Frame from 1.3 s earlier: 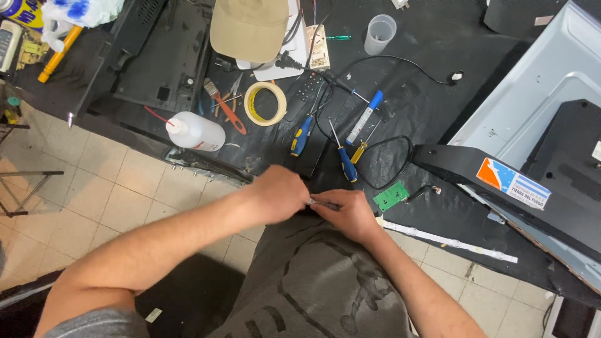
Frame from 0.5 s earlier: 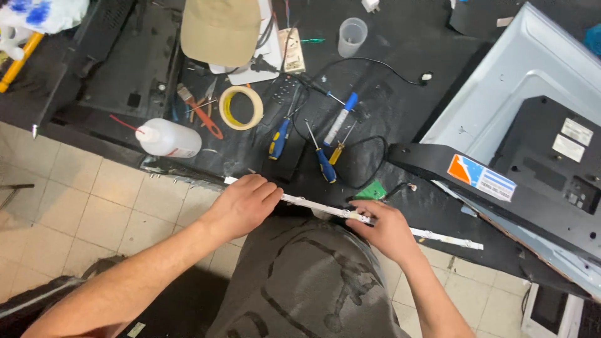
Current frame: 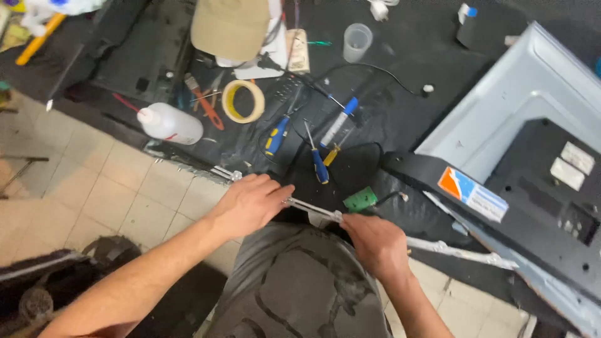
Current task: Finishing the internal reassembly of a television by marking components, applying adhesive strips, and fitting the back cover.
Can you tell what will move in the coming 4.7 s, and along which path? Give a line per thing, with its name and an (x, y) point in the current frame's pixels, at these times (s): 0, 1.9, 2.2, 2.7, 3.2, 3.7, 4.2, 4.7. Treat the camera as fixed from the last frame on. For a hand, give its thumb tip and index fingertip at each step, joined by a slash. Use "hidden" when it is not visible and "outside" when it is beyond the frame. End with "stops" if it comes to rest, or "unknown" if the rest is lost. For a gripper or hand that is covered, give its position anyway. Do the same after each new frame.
small green circuit board with cable: (361, 199) (361, 199) (361, 199) (364, 203) (369, 208) (370, 202) stops
white and blue marker: (337, 125) (337, 125) (337, 125) (337, 125) (337, 125) (337, 125) (367, 146) (369, 219)
blue marker cap: (351, 105) (351, 105) (351, 105) (351, 105) (351, 105) (351, 105) (380, 132) (387, 175)
left hand: (287, 202)/(290, 190) (116, 12)/(122, 20) (321, 170)/(306, 153) (329, 162)/(314, 155) (309, 154)/(298, 158) (316, 108)/(305, 116) (369, 160)/(358, 154) (384, 230)/(386, 233)
right hand: (344, 224)/(343, 218) (344, 226)/(348, 216) (380, 240)/(384, 230) (379, 206)/(384, 205) (379, 222)/(374, 234) (367, 214)/(364, 223) (403, 233)/(424, 213) (386, 243)/(381, 256)

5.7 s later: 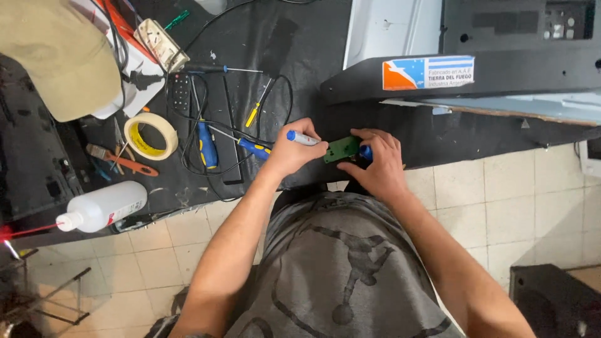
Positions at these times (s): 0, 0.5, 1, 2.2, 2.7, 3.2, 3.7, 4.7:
left hand: (328, 145)/(319, 140) (325, 143)/(315, 141) (324, 139)/(315, 139) (330, 142)/(323, 139) (333, 143)/(326, 139) (337, 145)/(331, 141) (339, 144)/(334, 137) (328, 151)/(318, 144)
right hand: (339, 163)/(360, 148) (343, 157)/(359, 145) (346, 158)/(357, 143) (345, 159)/(355, 140) (345, 158)/(354, 139) (345, 158)/(354, 138) (346, 158)/(355, 138) (345, 158)/(356, 143)

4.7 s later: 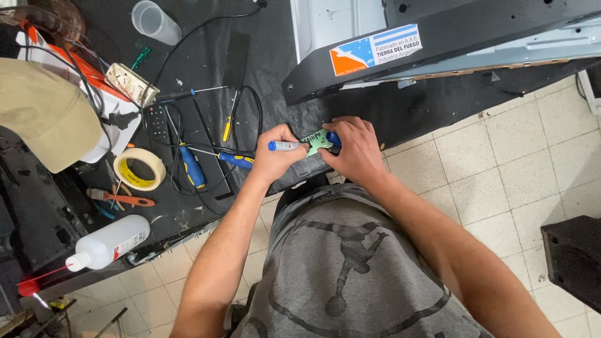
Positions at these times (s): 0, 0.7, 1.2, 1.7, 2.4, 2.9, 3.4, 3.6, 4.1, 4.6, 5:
blue marker cap: (333, 138) (334, 138) (332, 137) (332, 138) (332, 139) (333, 139) (332, 139) (332, 139) (331, 140) (332, 141) (336, 155)
left hand: (305, 147)/(295, 143) (308, 145)/(298, 142) (310, 146)/(300, 142) (309, 143)/(299, 140) (307, 153)/(297, 149) (308, 152)/(298, 147) (311, 149)/(301, 144) (312, 149)/(301, 144) (313, 147)/(301, 143) (309, 144)/(299, 141) (292, 143)/(296, 143)
right hand: (323, 150)/(329, 134) (323, 150)/(329, 135) (323, 151)/(329, 135) (324, 150)/(329, 134) (322, 149)/(330, 137) (324, 148)/(330, 136) (324, 149)/(330, 135) (323, 148)/(328, 133) (322, 150)/(329, 135) (324, 150)/(330, 136) (324, 157)/(334, 147)

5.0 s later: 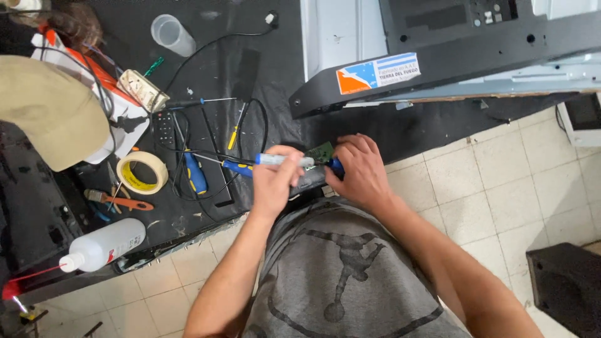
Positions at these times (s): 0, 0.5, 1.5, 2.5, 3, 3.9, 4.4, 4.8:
small green circuit board with cable: (320, 152) (320, 152) (321, 163) (403, 146) (436, 64) outside outside outside
white and blue marker: (285, 161) (277, 168) (179, 149) (177, 166) stops
blue marker cap: (336, 167) (326, 171) hidden (182, 192) stops
left hand: (298, 152)/(301, 153) (288, 159)/(292, 162) (194, 160)/(176, 164) (377, 116)/(418, 106) unknown
right hand: (326, 169)/(336, 159) (316, 178)/(328, 175) (325, 175)/(317, 149) outside outside outside outside outside

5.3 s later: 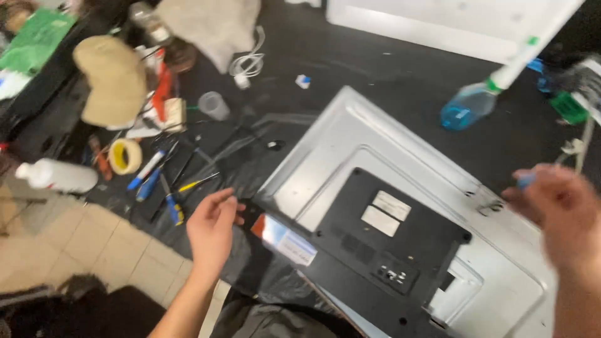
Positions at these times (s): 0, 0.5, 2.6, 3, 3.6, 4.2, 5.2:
black plastic TV back cover: (380, 253) (380, 253) (380, 253) (380, 253) (380, 253) (370, 249) (377, 229)
piece of blue tape: (525, 179) (339, 263) hidden outside (198, 219) hidden hidden
short white and blue ribbon cable: (303, 82) (303, 82) (541, 91) (568, 99) stops
left hand: (231, 200)/(235, 193) (219, 197)/(226, 192) (543, 100)/(525, 97) (515, 172)/(516, 162) (192, 222)/(205, 219) (141, 166)/(133, 144) (190, 277)/(218, 221)
right hand: (530, 185)/(538, 176) (342, 244)/(329, 259) unknown

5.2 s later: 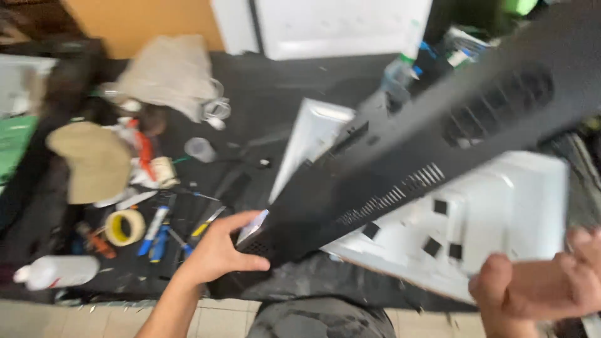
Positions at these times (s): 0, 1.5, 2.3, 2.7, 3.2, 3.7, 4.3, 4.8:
black plastic TV back cover: (394, 164) (310, 155) (307, 162) (311, 161) (305, 171) (233, 173) (358, 190) (398, 220)
left hand: (268, 265)/(268, 217) (189, 232)/(265, 237) (186, 239)/(260, 243) (211, 238)/(244, 223) (218, 203)/(235, 197) (174, 225)/(182, 213) (306, 184)/(323, 158) (408, 170)/(412, 167)
right hand: (500, 266)/(562, 259) (364, 208)/(362, 193) (361, 212)/(354, 205) (366, 215)/(359, 205) (354, 229)/(353, 208) (360, 252)/(340, 256) (383, 277)/(385, 280) (392, 283)/(385, 274)

